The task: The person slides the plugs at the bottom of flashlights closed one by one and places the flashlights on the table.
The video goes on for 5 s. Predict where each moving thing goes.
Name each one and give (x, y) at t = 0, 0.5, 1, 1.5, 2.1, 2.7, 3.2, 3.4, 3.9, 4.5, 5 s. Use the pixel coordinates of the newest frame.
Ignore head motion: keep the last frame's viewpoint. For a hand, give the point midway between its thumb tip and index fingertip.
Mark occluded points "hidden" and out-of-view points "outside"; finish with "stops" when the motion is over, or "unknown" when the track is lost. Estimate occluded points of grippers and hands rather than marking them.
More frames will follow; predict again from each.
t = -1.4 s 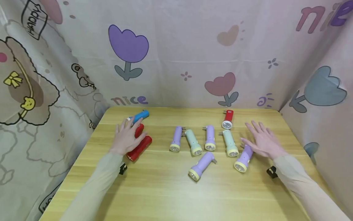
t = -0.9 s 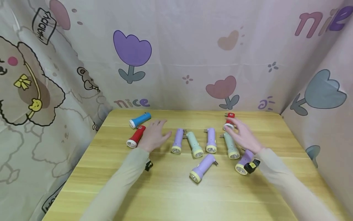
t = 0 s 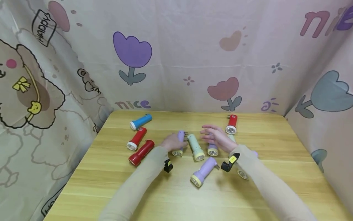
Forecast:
purple flashlight with yellow rim: (179, 143) (178, 143) (175, 142) (179, 141) (181, 136) (183, 136) (185, 136) stops
left hand: (180, 142) (178, 146) (173, 142) (179, 144) (182, 137) (182, 135) (184, 136) stops
right hand: (200, 129) (196, 131) (199, 129) (196, 127) (193, 127) (192, 125) (193, 127) stops

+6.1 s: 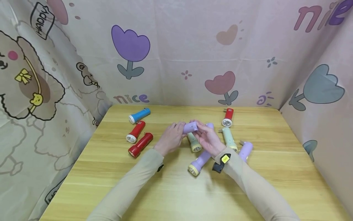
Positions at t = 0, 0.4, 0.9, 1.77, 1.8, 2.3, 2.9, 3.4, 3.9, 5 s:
purple flashlight with yellow rim: (186, 130) (186, 130) (185, 130) (186, 130) (186, 130) (182, 122) (166, 114) (161, 119) stops
left hand: (183, 129) (183, 130) (182, 130) (183, 133) (184, 133) (179, 124) (163, 117) (158, 121) stops
right hand: (193, 122) (193, 123) (192, 123) (193, 123) (193, 122) (201, 118) (201, 121) (198, 125) (198, 126) (194, 129)

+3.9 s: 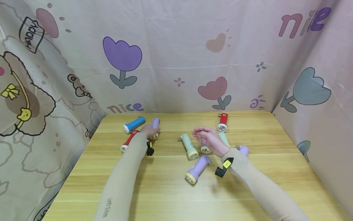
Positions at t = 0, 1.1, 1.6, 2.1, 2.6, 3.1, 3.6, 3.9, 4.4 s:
mint green flashlight: (189, 147) (189, 147) (189, 147) (189, 147) (189, 147) (190, 147) (189, 147) (186, 148) (181, 144)
left hand: (151, 130) (152, 131) (152, 130) (157, 123) (185, 131) (192, 142) (193, 145) (191, 147) (185, 150)
right hand: (193, 133) (189, 135) (189, 136) (193, 136) (203, 135) (205, 137) stops

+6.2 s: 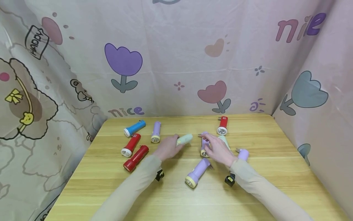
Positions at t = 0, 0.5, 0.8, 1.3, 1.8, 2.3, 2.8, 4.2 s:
mint green flashlight: (180, 142) (185, 141) (187, 141) stops
left hand: (179, 143) (182, 138) (184, 139) (188, 142) stops
right hand: (200, 142) (200, 134) (198, 132) (196, 133) (193, 133) (190, 136) stops

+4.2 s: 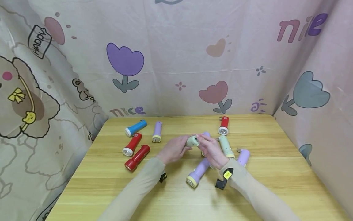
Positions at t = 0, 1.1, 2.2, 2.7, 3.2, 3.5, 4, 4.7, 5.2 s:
mint green flashlight: (190, 142) (189, 142) (190, 140) (191, 140) (191, 141) (188, 138) (181, 134) (176, 132) (176, 131)
left hand: (189, 143) (187, 143) (189, 142) (190, 143) (190, 143) (186, 140) (180, 139) (174, 135) (173, 133)
right hand: (193, 136) (193, 136) (196, 134) (197, 133) (199, 134) (200, 136) (201, 138) (198, 139) (197, 140)

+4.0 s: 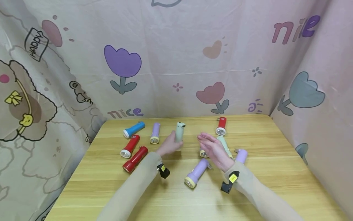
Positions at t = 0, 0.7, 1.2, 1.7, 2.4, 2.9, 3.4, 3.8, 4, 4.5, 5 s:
mint green flashlight: (179, 135) (174, 133) stops
left hand: (177, 140) (172, 136) (171, 134) (170, 131) (171, 137) (172, 137) (174, 127) (184, 135) (184, 139) (182, 149) (184, 152)
right hand: (199, 139) (196, 140) (195, 141) (195, 142) (195, 141) (195, 142) (208, 134) (209, 136) (205, 138) (202, 140) (199, 142)

